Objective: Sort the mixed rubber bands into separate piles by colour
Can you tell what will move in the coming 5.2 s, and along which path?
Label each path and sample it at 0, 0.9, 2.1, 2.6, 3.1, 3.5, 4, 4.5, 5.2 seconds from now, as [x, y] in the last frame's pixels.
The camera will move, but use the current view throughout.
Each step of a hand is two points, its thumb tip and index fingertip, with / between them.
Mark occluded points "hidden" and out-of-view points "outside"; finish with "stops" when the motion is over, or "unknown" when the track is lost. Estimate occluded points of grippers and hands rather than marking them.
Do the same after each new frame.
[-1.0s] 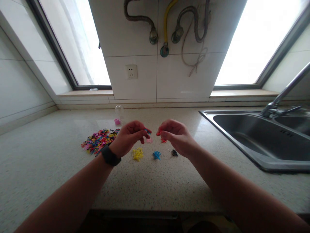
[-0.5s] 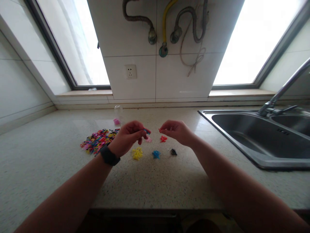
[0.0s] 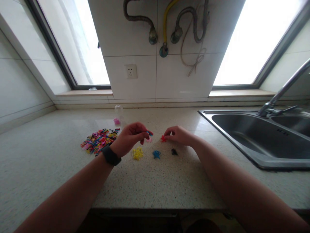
blue rubber band: [149, 133] [150, 133] [151, 130] [153, 132] [155, 134] [155, 137] [156, 141] stops
left hand: [149, 135]/[146, 133] [149, 135]/[146, 133] [149, 131]/[147, 129] [152, 134]/[149, 133] [153, 139]/[150, 135] [154, 141]/[152, 138] [154, 143]/[154, 140] stops
right hand: [165, 138]/[164, 138] [163, 137]/[162, 137] [158, 135]/[158, 136] [158, 135]/[158, 137] [158, 137]/[158, 138] [158, 138]/[158, 138] stops

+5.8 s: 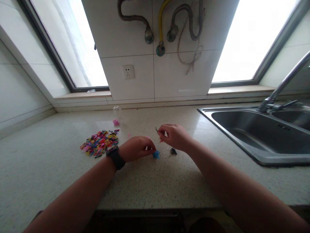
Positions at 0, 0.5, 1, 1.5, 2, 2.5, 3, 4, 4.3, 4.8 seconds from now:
black rubber band: [157, 130] [157, 130] [156, 130] [155, 131] [159, 126] [170, 123] [173, 144] hidden hidden hidden
left hand: [154, 152]/[156, 152] [151, 151]/[154, 152] [152, 150]/[154, 150] [150, 147]/[150, 147] [148, 144]/[149, 144] [146, 143]/[148, 143] [146, 143]/[146, 144] [145, 142]/[145, 142] [140, 138]/[141, 139] [114, 126]/[115, 127]
right hand: [160, 133]/[161, 135] [160, 134]/[161, 136] [160, 134]/[160, 136] [158, 133]/[158, 133] [164, 129]/[163, 128] [172, 124]/[170, 124] [177, 147]/[177, 148] [171, 137]/[177, 142] [171, 135]/[179, 140] [171, 135]/[179, 139]

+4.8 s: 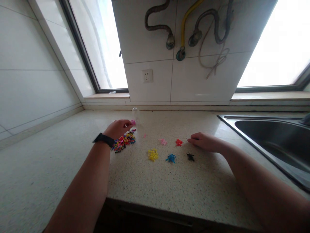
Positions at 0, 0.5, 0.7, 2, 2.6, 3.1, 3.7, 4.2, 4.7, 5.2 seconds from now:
black rubber band: hidden hidden hidden hidden hidden hidden [166, 137] [170, 135] stops
left hand: [133, 126]/[133, 127] [128, 136]/[127, 134] [129, 135]/[127, 134] [131, 130]/[128, 132] [131, 129]/[128, 132] [138, 128]/[135, 133] [165, 136]/[164, 141] [170, 136]/[168, 139] stops
right hand: [188, 141]/[197, 146] [188, 141]/[197, 146] [188, 141]/[197, 146] [188, 142]/[196, 146] [188, 142]/[195, 146] [188, 142]/[195, 146] [183, 138]/[187, 142] [170, 141]/[171, 138] [172, 139]/[173, 138] [173, 137]/[173, 137]

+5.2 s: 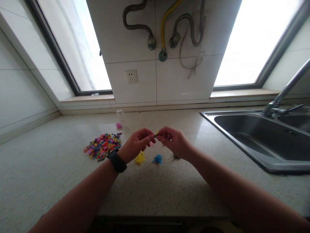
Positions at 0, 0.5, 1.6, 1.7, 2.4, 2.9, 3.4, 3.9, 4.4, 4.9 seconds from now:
yellow rubber band: [155, 135] [155, 135] [152, 132] [150, 133] [140, 152] hidden hidden hidden hidden hidden
left hand: [154, 136]/[154, 138] [154, 136]/[152, 137] [149, 132]/[147, 134] [147, 132]/[146, 134] [139, 150]/[138, 151] [136, 155]/[134, 154] [146, 147]/[145, 146] [153, 144]/[152, 144] [153, 143]/[151, 144] [151, 143]/[149, 145]
right hand: [157, 137]/[158, 137] [158, 137]/[159, 138] [159, 137]/[159, 137] [159, 137]/[160, 137] [161, 136]/[162, 137] [161, 138]/[161, 139] [159, 139]/[160, 139] [156, 142]/[157, 143] [157, 141]/[158, 142] [163, 133]/[162, 134]

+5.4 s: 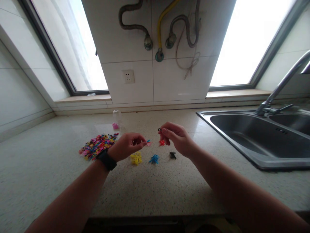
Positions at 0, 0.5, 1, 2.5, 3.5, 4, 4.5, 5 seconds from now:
black rubber band: [159, 131] [162, 128] [159, 132] [173, 154] hidden hidden hidden hidden
red rubber band: [147, 142] [147, 143] [147, 143] [146, 145] [147, 145] [152, 145] [153, 144] [154, 137]
right hand: [162, 130]/[160, 135] [163, 130]/[160, 136] [160, 134]/[159, 134] [178, 155]/[178, 154] [156, 148]/[156, 145] [155, 147]/[154, 145] [156, 144]/[156, 144] [158, 139]/[157, 140]

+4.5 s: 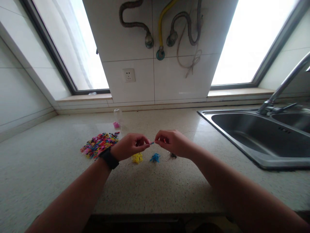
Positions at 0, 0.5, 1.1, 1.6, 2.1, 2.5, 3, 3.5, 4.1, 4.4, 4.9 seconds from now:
red rubber band: [154, 142] [155, 136] [155, 135] [156, 136] [157, 136] [155, 137] [156, 137] [160, 132] [158, 133] [158, 134] [160, 138]
right hand: [157, 143]/[156, 143] [159, 138]/[158, 138] [159, 137]/[159, 138] [159, 137]/[159, 138] [159, 137]/[159, 138] [160, 137]/[159, 139] [160, 137]/[159, 139] [163, 132]/[163, 135] [162, 134]/[161, 134] [162, 136]/[161, 135] [162, 139]/[160, 137]

